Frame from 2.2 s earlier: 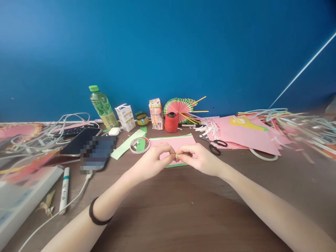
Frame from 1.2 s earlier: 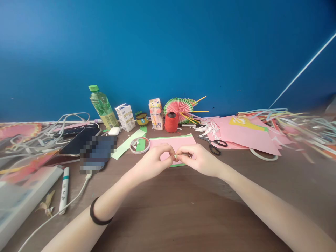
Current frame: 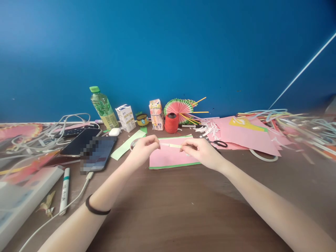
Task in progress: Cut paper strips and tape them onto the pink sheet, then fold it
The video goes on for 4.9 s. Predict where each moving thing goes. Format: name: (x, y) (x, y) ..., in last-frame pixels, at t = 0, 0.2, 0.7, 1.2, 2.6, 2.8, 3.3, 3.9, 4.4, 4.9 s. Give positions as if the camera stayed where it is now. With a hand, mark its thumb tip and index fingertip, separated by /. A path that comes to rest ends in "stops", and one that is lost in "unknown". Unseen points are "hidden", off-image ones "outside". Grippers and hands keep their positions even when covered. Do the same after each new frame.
thin pale green paper strip: (174, 146) (182, 139) (183, 137) (181, 139) hidden hidden (175, 155) (181, 153) (176, 159) (172, 154)
left hand: (159, 145)/(157, 149) (143, 137)/(143, 141) (121, 139)/(125, 136) (128, 134)/(130, 137) (168, 161)/(170, 163) (170, 158)/(173, 159) (171, 155)/(172, 158) (167, 151)/(167, 159) (171, 158)/(175, 164) (170, 156)/(172, 161)
right hand: (183, 148)/(181, 154) (187, 141)/(185, 146) (188, 140)/(185, 144) (186, 142)/(183, 146) (175, 162)/(172, 168) (177, 158)/(175, 166) (178, 155)/(176, 162) (180, 157)/(177, 160) (178, 160)/(177, 165) (180, 148)/(176, 145)

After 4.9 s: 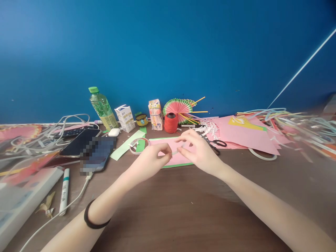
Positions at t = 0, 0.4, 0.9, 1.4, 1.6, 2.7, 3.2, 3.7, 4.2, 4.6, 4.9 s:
thin pale green paper strip: (171, 154) (175, 152) (175, 153) (176, 152) (176, 151) (172, 148) (173, 154) (172, 146) (175, 150) (177, 152) (177, 154)
left hand: (170, 155)/(171, 161) (175, 151)/(177, 158) (174, 154)/(180, 156) (175, 154)/(179, 155) (175, 153)/(179, 156) (172, 148)/(173, 152) (173, 147)/(176, 155) (173, 144)/(179, 158) (177, 151)/(178, 158) (178, 154)/(182, 162) (177, 156)/(182, 165)
right hand: (180, 148)/(175, 144) (179, 149)/(177, 156) (179, 151)/(176, 157) (181, 151)/(176, 155) (181, 148)/(177, 151) (212, 128)/(209, 125) (192, 153)/(178, 141) (184, 163)/(168, 142) (182, 147)/(173, 145) (181, 150)/(178, 154) (181, 151)/(178, 156)

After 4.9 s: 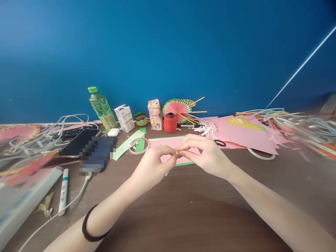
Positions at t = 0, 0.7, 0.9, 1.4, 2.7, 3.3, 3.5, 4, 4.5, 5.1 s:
thin pale green paper strip: (176, 153) (177, 153) (177, 154) (173, 152) (164, 143) (168, 155) (171, 158) (172, 159) (173, 160) (173, 163)
left hand: (176, 156)/(181, 164) (175, 158)/(182, 164) (175, 157)/(182, 162) (174, 154)/(178, 162) (166, 142)/(169, 143) (150, 155)/(153, 159) (148, 159)/(154, 165) (155, 159)/(155, 163) (153, 163)/(153, 161) (153, 166)/(153, 166)
right hand: (180, 151)/(177, 156) (183, 152)/(178, 158) (184, 152)/(178, 158) (189, 136)/(187, 139) (171, 157)/(163, 158) (186, 158)/(186, 161) (189, 156)/(190, 159) (193, 157)/(193, 160) (196, 159)/(198, 161) (192, 161)/(198, 162)

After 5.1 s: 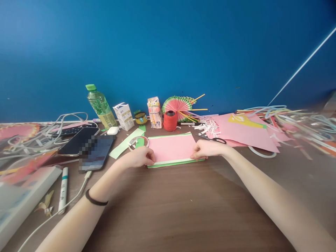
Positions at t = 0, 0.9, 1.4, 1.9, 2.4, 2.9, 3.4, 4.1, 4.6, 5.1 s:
thin pale green paper strip: (173, 161) (173, 161) (173, 162) (173, 162) (174, 162) (174, 161) (175, 161) (178, 162) (182, 161) (188, 160)
left hand: (152, 164)/(153, 165) (152, 165)/(151, 166) (152, 165)/(151, 165) (152, 165)/(150, 164) (155, 160)/(153, 162) (161, 162)/(162, 164) (164, 161)/(168, 164) (157, 163)/(178, 162) (172, 166)/(181, 161) (182, 175)/(187, 161)

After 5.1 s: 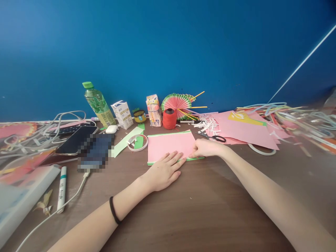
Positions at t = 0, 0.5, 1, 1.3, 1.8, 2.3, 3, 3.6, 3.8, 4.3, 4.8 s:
thin pale green paper strip: (187, 158) (187, 157) (188, 158) (188, 158) (188, 158) (188, 158) (169, 155) stops
right hand: (190, 158)/(199, 157) (197, 157)/(202, 158) (197, 157)/(202, 157) (197, 158)/(203, 157) (200, 157)/(207, 157) (202, 156)/(208, 157) (187, 150)/(182, 151) (176, 163)/(171, 152) (175, 165)/(170, 154) (178, 167)/(173, 156) (180, 169)/(180, 153)

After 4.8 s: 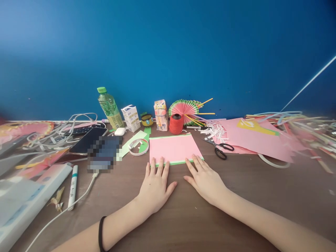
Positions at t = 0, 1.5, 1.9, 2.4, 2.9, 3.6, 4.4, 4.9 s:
pink sheet with green borders: (175, 149) (186, 171) (187, 176) (186, 186) (201, 196) (196, 196) (195, 194) (197, 183)
thin pale green paper strip: (176, 162) (203, 181) (206, 184) (208, 189) (226, 199) (222, 201) (219, 198) (219, 190)
left hand: (176, 182)/(169, 162) (166, 168)/(168, 169) (165, 169)/(163, 178) (159, 156)/(160, 148) (170, 158)/(169, 161) (166, 160)/(166, 165) (166, 161)/(167, 164) (156, 149)/(156, 155)
right hand: (186, 176)/(186, 159) (204, 152)/(201, 148) (200, 154)/(199, 149) (196, 156)/(192, 144) (192, 151)/(187, 146) (172, 160)/(172, 163) (173, 155)/(173, 158) (178, 145)/(177, 148)

